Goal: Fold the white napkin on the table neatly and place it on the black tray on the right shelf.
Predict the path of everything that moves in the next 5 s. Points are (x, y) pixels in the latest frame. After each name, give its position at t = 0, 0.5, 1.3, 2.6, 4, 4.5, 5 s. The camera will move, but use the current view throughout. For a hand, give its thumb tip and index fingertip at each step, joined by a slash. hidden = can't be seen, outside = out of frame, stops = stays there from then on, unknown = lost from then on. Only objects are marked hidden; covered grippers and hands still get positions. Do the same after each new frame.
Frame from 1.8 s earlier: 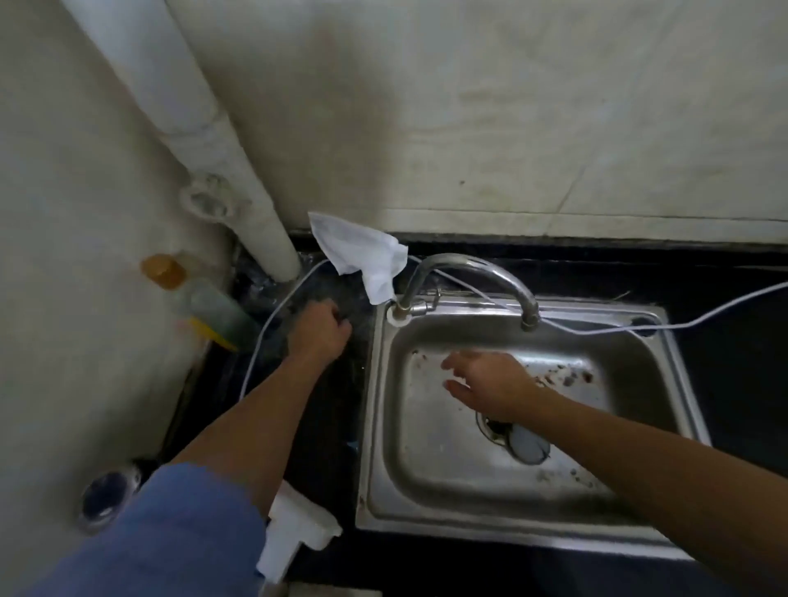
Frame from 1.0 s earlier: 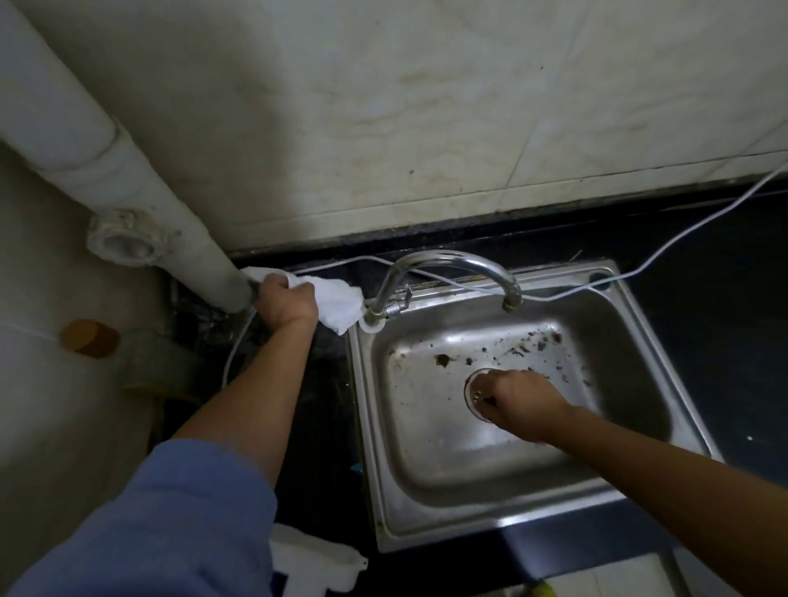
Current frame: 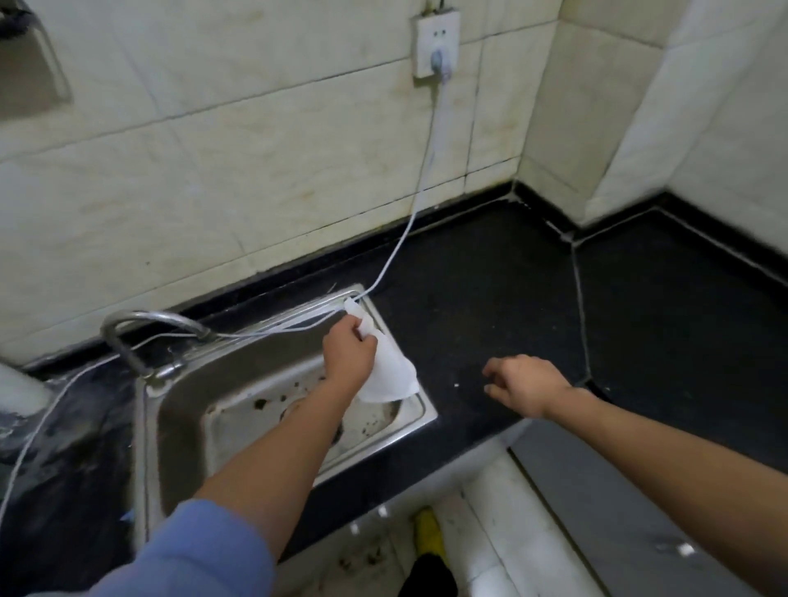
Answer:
white cloth napkin: (384, 363) (488, 310) (488, 317) (493, 294) (483, 302) (483, 299) (488, 303)
left hand: (366, 338)/(364, 339) (471, 302)/(470, 299) (467, 324)/(460, 328) (486, 340)/(471, 345) (460, 363)/(459, 350) (462, 368)/(463, 360) (462, 361)/(465, 356)
right hand: (482, 385)/(482, 369) (557, 334)/(558, 329) (480, 306)/(473, 302) (540, 328)/(535, 328) (505, 282)/(501, 277) (522, 345)/(514, 332) (543, 351)/(543, 347)

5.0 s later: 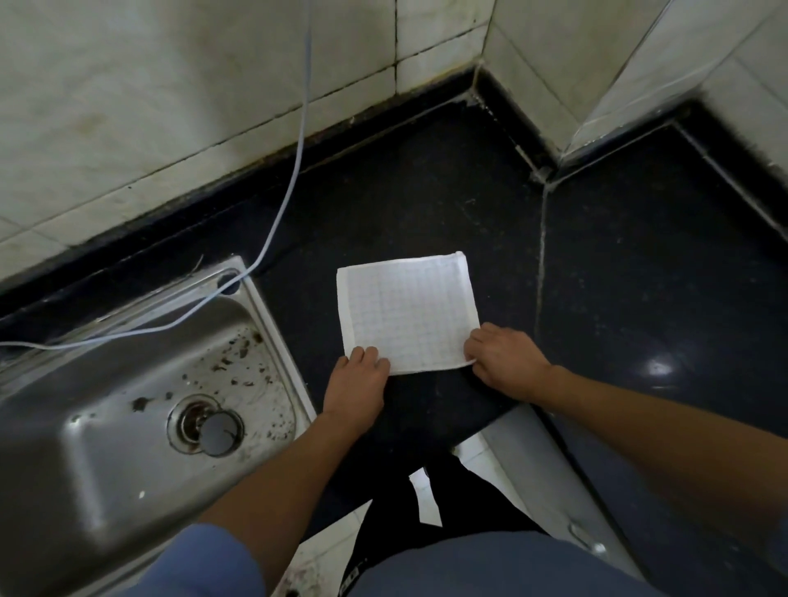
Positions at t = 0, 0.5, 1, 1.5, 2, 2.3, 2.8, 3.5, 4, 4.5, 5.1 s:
white cloth napkin: (408, 314) (415, 324) (410, 315) (407, 315) (407, 315) (407, 315) (362, 324) (370, 320) (381, 321) (382, 321) (378, 334)
left hand: (374, 382)/(380, 371) (349, 337)/(351, 331) (343, 299)/(341, 299) (342, 387)/(345, 375) (361, 357)/(355, 319) (361, 356)/(354, 320) (304, 382)/(298, 358) (351, 348)/(355, 338) (362, 361)/(355, 363) (362, 342)/(357, 304) (295, 370)/(290, 349)
right hand: (480, 367)/(480, 362) (477, 310)/(471, 302) (464, 274)/(470, 272) (475, 327)/(475, 329) (461, 301)/(475, 289) (455, 296)/(459, 299) (358, 322)/(363, 313) (397, 356)/(395, 331) (424, 356)/(426, 351) (399, 316)/(391, 282) (374, 330)/(375, 318)

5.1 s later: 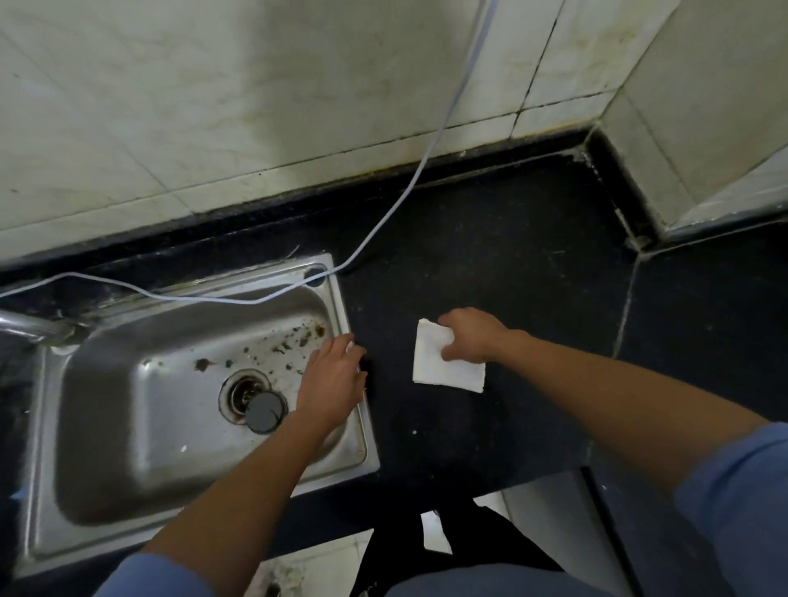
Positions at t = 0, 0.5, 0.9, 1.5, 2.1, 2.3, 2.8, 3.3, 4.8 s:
white cloth napkin: (446, 359) (554, 387) outside hidden hidden hidden hidden hidden hidden
left hand: (361, 373)/(361, 353) (449, 323)/(461, 303) (765, 523)/(784, 500) outside unknown
right hand: (443, 355)/(446, 343) (553, 362)/(558, 353) outside unknown

